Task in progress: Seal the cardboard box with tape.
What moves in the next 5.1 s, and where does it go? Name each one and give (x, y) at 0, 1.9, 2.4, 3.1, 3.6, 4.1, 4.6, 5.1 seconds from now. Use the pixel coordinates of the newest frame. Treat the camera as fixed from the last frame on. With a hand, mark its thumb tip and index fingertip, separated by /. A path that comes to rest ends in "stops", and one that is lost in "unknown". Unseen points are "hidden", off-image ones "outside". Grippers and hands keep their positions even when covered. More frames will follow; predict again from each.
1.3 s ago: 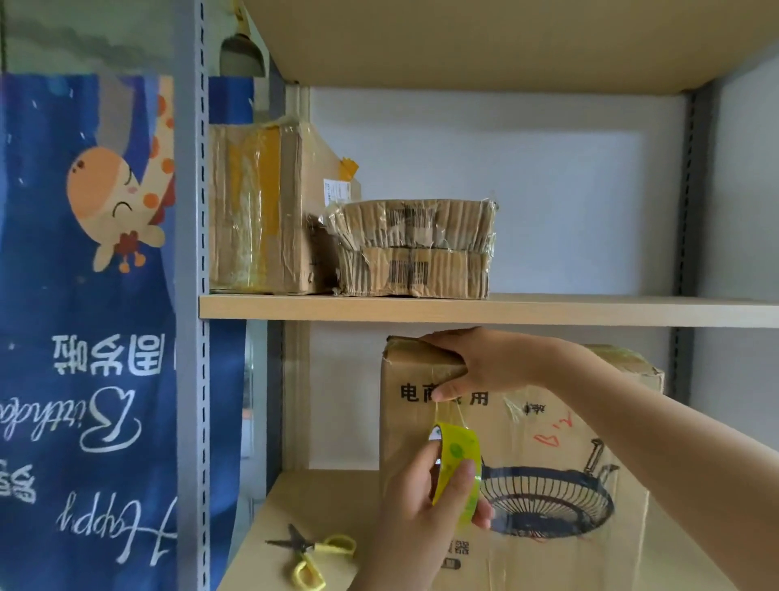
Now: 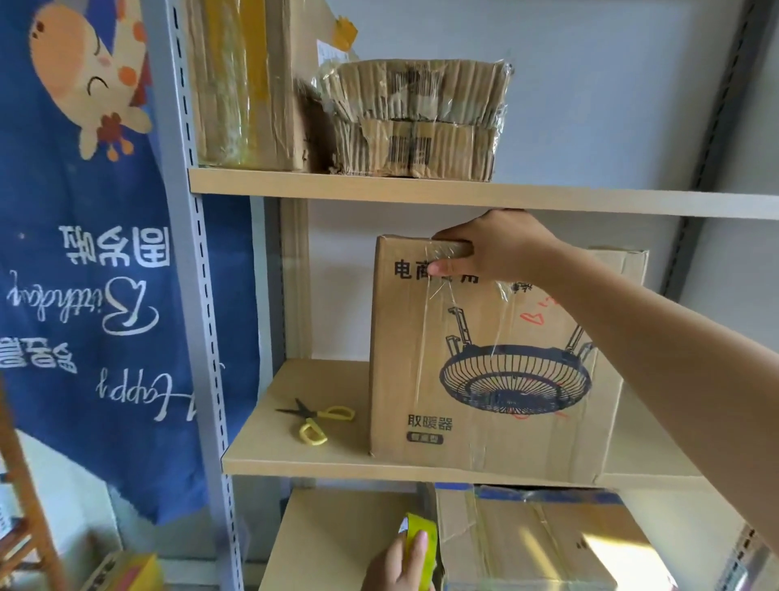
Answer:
cardboard box with heater print: (502, 359) (508, 423) (470, 398) (484, 399) (504, 394) (494, 330) (479, 327) (497, 350)
yellow-green tape roll: (417, 551) hidden (472, 526) (429, 530) (440, 504) (462, 328) (446, 435) (457, 488)
right hand: (427, 266)/(432, 236) (429, 303)/(439, 273) (399, 369)/(399, 338) (427, 434)/(419, 375) (434, 356)/(426, 333) (420, 267)/(417, 223) (412, 271)/(417, 222) (409, 285)/(416, 233)

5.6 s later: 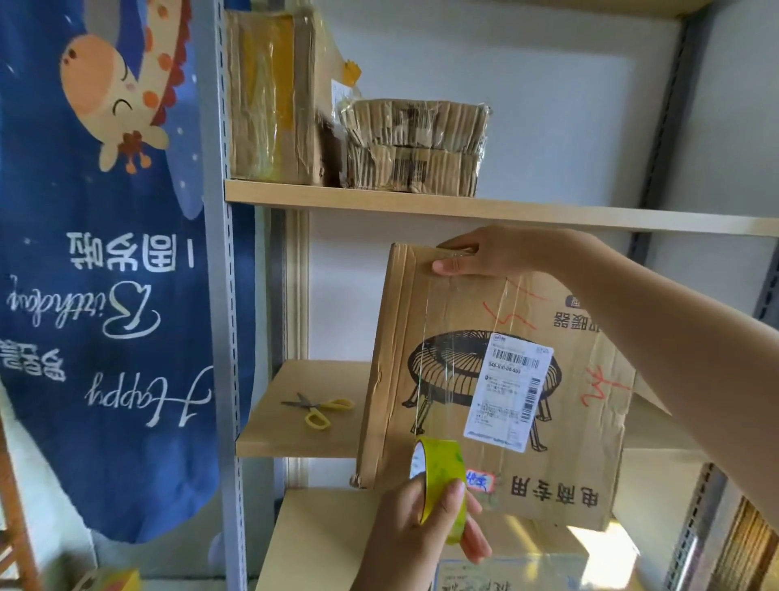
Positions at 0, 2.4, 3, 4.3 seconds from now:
cardboard box with heater print: (502, 378) (447, 390) (443, 390) (470, 368)
yellow-green tape roll: (439, 487) (392, 366) (382, 460) (442, 436)
left hand: (462, 477)/(464, 501) (412, 320)/(420, 329) (400, 413)/(409, 423) (289, 451)/(305, 444)
right hand: (430, 262)/(434, 253) (404, 339)/(398, 328) (400, 333)/(398, 323) (323, 413)/(321, 410)

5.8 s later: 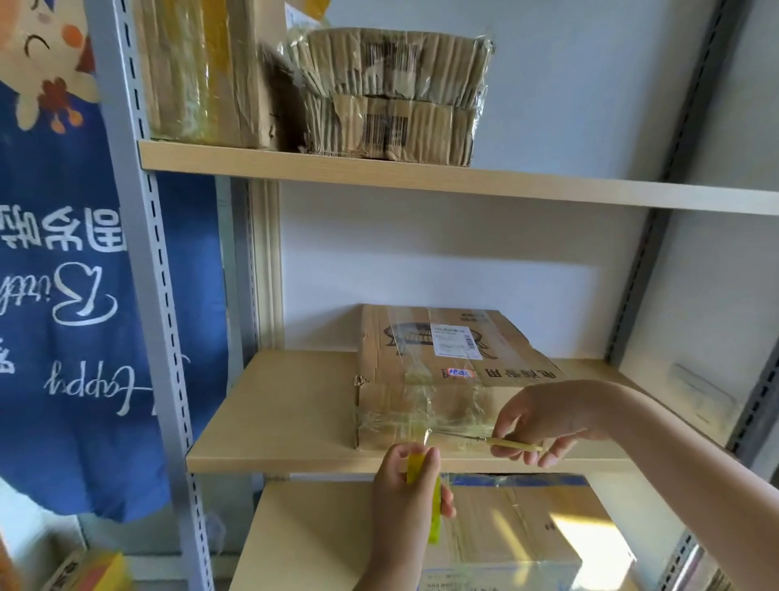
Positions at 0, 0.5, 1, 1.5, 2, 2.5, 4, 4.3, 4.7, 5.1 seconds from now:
yellow-green tape roll: (426, 494) (423, 494) (404, 493) (365, 503) (212, 501) (188, 516) (218, 520) (214, 513) stops
yellow-handled scissors: (489, 440) (457, 444) (447, 453) (404, 475) (237, 457) (281, 404) (289, 410) stops
left hand: (437, 451)/(432, 459) (434, 452)/(429, 461) (420, 455)/(415, 460) (382, 464)/(378, 467) (228, 456)/(225, 457) (188, 466)/(199, 473) (230, 458)/(211, 481) (237, 447)/(216, 442) (376, 394)/(383, 375) (379, 394)/(385, 379)
right hand: (504, 453)/(496, 452) (472, 444)/(456, 447) (465, 456)/(451, 464) (417, 488)/(408, 489) (232, 483)/(250, 447) (295, 405)/(290, 404) (210, 443)/(249, 405) (248, 414)/(260, 410) (413, 392)/(424, 376) (410, 406)/(420, 376)

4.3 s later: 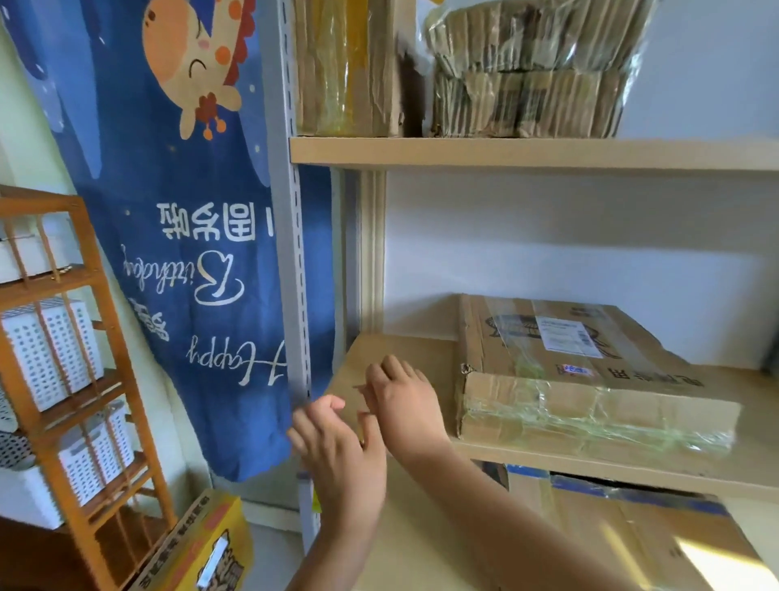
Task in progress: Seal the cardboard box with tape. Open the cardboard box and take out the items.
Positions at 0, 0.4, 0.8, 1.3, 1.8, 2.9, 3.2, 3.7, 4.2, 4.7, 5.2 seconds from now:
cardboard box with heater print: (582, 372) (582, 372) (582, 372) (583, 372) (602, 385) (614, 380) (615, 384) (621, 383) (622, 381) stops
left hand: (359, 415)/(342, 409) (488, 381)/(495, 363) (492, 382)/(497, 367) (530, 343)/(530, 329) (545, 318)/(520, 300) (607, 410)/(589, 351) (577, 417)/(583, 361) (549, 486)/(567, 383) (528, 464)/(557, 373) (452, 376)/(435, 385) (425, 490)/(411, 492)
right hand: (365, 387)/(375, 385) (528, 383)/(538, 368) (524, 397)/(534, 368) (536, 402)/(528, 340) (592, 359)/(565, 360) (653, 398)/(631, 350) (628, 432)/(616, 358) (624, 498)/(635, 385) (636, 476)/(632, 376) (546, 392)/(549, 375) (449, 495)/(446, 482)

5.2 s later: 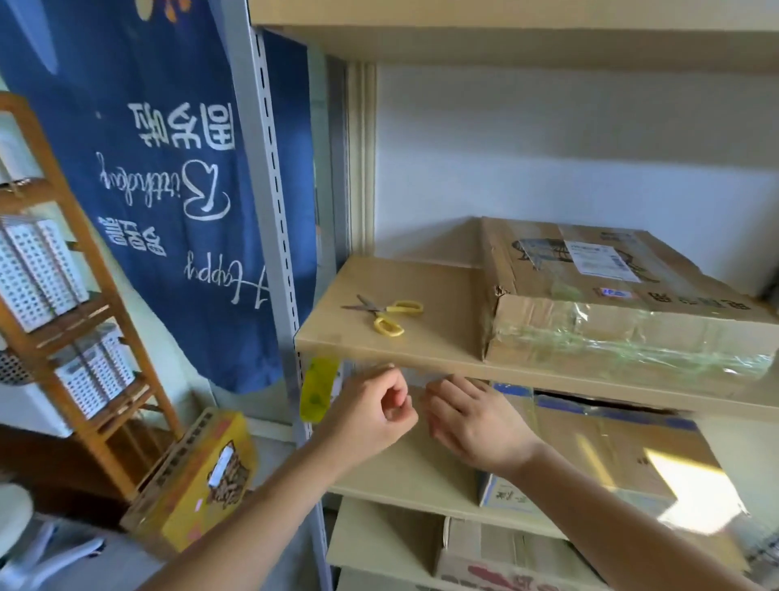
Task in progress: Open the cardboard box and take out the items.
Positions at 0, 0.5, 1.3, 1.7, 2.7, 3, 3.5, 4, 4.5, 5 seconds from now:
yellow-green tape roll: (321, 389) (321, 389) (321, 389) (321, 389) (321, 389) (321, 389) (319, 392) (322, 385) (362, 458) (423, 481)
cardboard box with blue stripe: (609, 461) (609, 461) (608, 460) (599, 461) (473, 449) (473, 449) (473, 449) (473, 449) (473, 449) (463, 447)
left hand: (407, 405)/(393, 406) (484, 446)/(471, 469) (501, 407)/(499, 426) (516, 446)/(496, 412) (322, 426)/(320, 454) (272, 399)/(277, 420) (302, 348)/(311, 371) (326, 336)/(331, 361) (369, 418)/(359, 412) (385, 389)/(389, 389)
right hand: (432, 409)/(429, 398) (548, 472)/(546, 472) (591, 452)/(603, 421) (619, 452)/(666, 441) (390, 421)/(392, 407) (345, 350)/(341, 359) (323, 349)/(320, 366) (330, 347)/(324, 372) (364, 422)/(357, 424) (429, 433)/(421, 438)

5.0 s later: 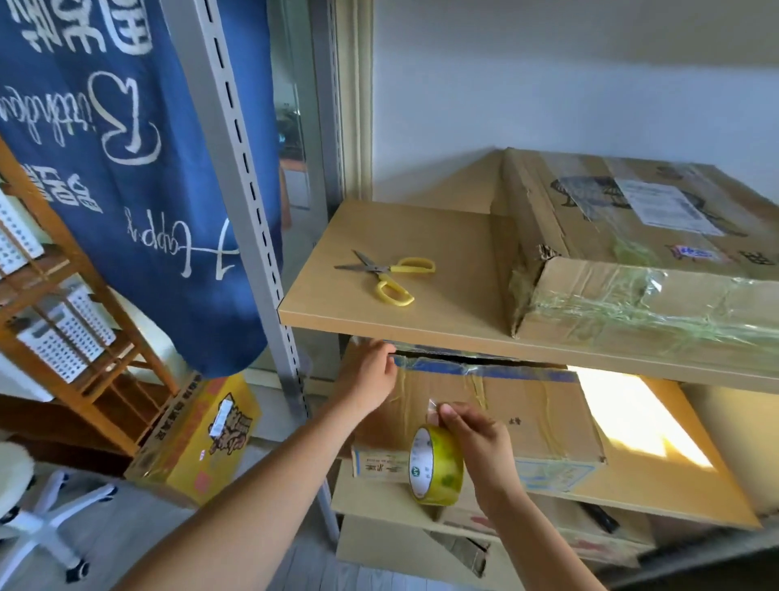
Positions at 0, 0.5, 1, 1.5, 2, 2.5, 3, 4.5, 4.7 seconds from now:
yellow-green tape roll: (436, 465) (457, 474) (450, 489) (441, 480) (431, 478) (408, 460) (400, 477) (404, 438) (403, 431)
left hand: (388, 358)/(393, 355) (421, 353)/(413, 360) (416, 358)/(407, 362) (428, 357)/(418, 355) (414, 388)/(424, 390) (420, 403)/(418, 395) (418, 407)/(417, 401) (398, 362)/(408, 396) (412, 367)/(403, 403)
right hand: (442, 411)/(433, 417) (455, 416)/(452, 419) (445, 424)/(439, 431) (436, 414)/(428, 420) (430, 405)/(422, 410) (408, 398)/(404, 401) (395, 423)/(387, 420) (410, 371)/(410, 387) (413, 372)/(419, 388)

